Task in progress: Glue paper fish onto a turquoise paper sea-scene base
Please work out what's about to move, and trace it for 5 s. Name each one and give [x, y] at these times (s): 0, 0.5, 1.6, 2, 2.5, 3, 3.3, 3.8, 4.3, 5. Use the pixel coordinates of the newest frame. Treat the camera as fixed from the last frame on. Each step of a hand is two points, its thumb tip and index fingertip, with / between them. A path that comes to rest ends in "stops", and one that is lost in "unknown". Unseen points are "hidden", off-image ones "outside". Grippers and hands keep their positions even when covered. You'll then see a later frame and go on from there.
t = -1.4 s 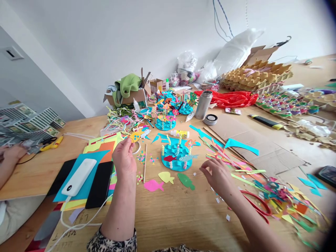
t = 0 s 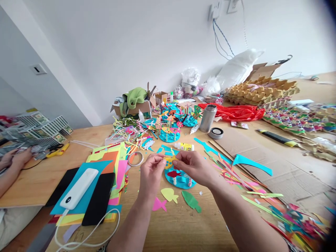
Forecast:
orange spotted paper fish: [169, 162] [169, 161] [166, 155] [169, 159] [165, 160] [169, 162] [167, 160] [168, 158] [167, 157] [156, 152]
left hand: [166, 160]/[166, 163] [164, 158]/[162, 152] [166, 158]/[162, 150] [168, 159]/[165, 152] [160, 155]/[158, 149] [165, 166]/[163, 162] [161, 159]/[159, 161] [165, 159]/[163, 161] [162, 159]/[161, 161] [151, 155]/[148, 156]
right hand: [171, 163]/[178, 169] [172, 162]/[178, 168] [174, 156]/[172, 151] [174, 156]/[172, 148] [174, 163]/[168, 161] [180, 166]/[175, 169] [174, 158]/[175, 155] [173, 155]/[174, 152] [181, 150]/[181, 151] [255, 158]/[258, 157]

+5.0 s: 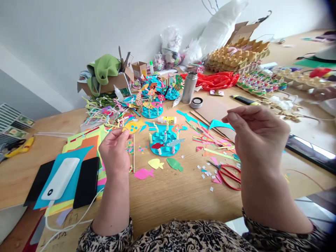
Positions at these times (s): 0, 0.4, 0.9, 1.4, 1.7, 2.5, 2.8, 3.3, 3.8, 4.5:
orange spotted paper fish: [134, 127] [137, 127] [150, 133] [150, 134] [152, 134] [166, 128] [165, 133] stops
left hand: [128, 131]/[126, 132] [132, 131]/[130, 132] [145, 135]/[144, 137] [147, 136]/[146, 137] [150, 137]/[148, 138] [148, 127]/[150, 124] [155, 129]/[160, 128] [160, 135]/[166, 122] [163, 134]/[167, 120] [164, 132]/[166, 122]
right hand: [228, 115]/[231, 113] [217, 139]/[215, 138] [190, 125]/[189, 127] [156, 131]/[158, 133] [157, 133]/[158, 135] [169, 126]/[170, 128] [169, 132]/[168, 133] [169, 132]/[168, 133] [169, 131]/[168, 133] [166, 133]/[167, 133]

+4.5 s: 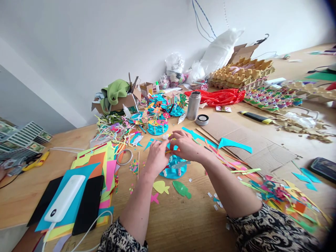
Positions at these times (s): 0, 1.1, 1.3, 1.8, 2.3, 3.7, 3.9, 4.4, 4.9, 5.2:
yellow paper fish: [161, 187] [161, 187] [161, 187] [161, 187] [162, 187] hidden [164, 166] [166, 160] [168, 163] [168, 166]
left hand: [169, 152]/[171, 141] [147, 149]/[147, 138] [142, 153]/[142, 142] [140, 179]/[144, 170] [160, 195]/[159, 189] [156, 177]/[158, 176] [159, 168]/[162, 167] [162, 162]/[160, 161] [162, 166]/[159, 165] [163, 168]/[160, 167]
right hand: [171, 153]/[171, 153] [173, 149]/[171, 146] [176, 142]/[174, 142] [176, 141]/[174, 142] [181, 132]/[180, 135] [158, 174]/[157, 171] [165, 162]/[166, 166] [167, 152]/[168, 153] [185, 132]/[183, 133] [185, 135]/[184, 138]

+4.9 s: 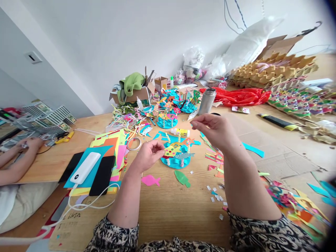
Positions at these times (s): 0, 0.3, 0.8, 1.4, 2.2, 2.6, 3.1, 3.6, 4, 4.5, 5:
yellow paper fish: [172, 150] [171, 152] [175, 166] [172, 187] stops
left hand: [166, 152]/[164, 151] [167, 154]/[165, 153] [169, 167]/[170, 167] [168, 195]/[169, 191] [180, 160]/[180, 160] [172, 162]/[183, 160] [185, 154]/[186, 154] [182, 152]/[185, 156] [182, 153]/[185, 155] [186, 156]/[187, 157] [186, 155]/[187, 158]
right hand: [191, 123]/[190, 125] [191, 126]/[190, 130] [184, 140]/[184, 141] [184, 138]/[184, 139] [181, 159]/[187, 166] [182, 157]/[185, 166] [186, 160]/[190, 169] [190, 162]/[192, 170] [192, 161]/[196, 168] [191, 162]/[196, 169] [190, 160]/[190, 164]

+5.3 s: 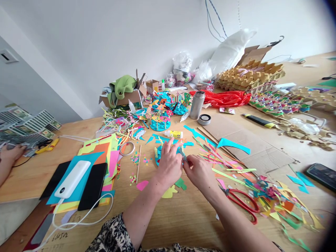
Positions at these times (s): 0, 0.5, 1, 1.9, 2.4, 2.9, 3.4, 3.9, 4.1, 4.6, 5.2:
pale blue-grey paper fish: [184, 159] [185, 159] [190, 152] [190, 163] [180, 162] [174, 123] [169, 128] [171, 134] [170, 134] [163, 133] [157, 137]
left hand: [180, 159]/[182, 162] [181, 160]/[183, 162] [180, 158]/[181, 162] [184, 170]/[190, 173] [179, 165]/[178, 165] [147, 132]/[148, 131] [154, 126]/[155, 130] [163, 128]/[166, 131] [164, 131]/[167, 130] [155, 132]/[159, 134] [154, 136]/[160, 136]
right hand: [186, 161]/[187, 168] [185, 161]/[187, 168] [193, 156]/[195, 163] [191, 165]/[183, 157] [186, 163]/[186, 163] [179, 123]/[179, 125] [174, 129]/[174, 128] [179, 133]/[178, 135] [178, 135]/[177, 136] [169, 135]/[169, 135] [163, 136]/[163, 137]

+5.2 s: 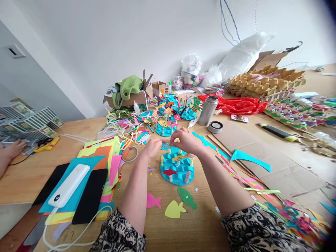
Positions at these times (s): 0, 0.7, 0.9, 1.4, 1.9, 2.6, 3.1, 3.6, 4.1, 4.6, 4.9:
yellow paper fish: [174, 210] [174, 210] [174, 210] [174, 210] [174, 210] [174, 210] [174, 210] [174, 210] [172, 210] [183, 200] [182, 192]
left hand: [161, 143]/[167, 143] [168, 147]/[168, 144] [168, 147]/[168, 144] [168, 147]/[168, 145] [168, 148]/[166, 134] [165, 138]/[168, 133] [162, 134]/[165, 133] [152, 129]/[151, 123] [145, 147]/[139, 133] [161, 160]/[162, 155] [179, 188]/[179, 183]
right hand: [171, 144]/[171, 145] [171, 143]/[171, 144] [171, 144]/[171, 144] [171, 143]/[171, 144] [171, 144]/[171, 144] [173, 142]/[173, 143] [172, 141]/[173, 142] [190, 160]/[189, 160] [177, 221]/[182, 215] [185, 206]/[182, 206] [190, 189]/[189, 196]

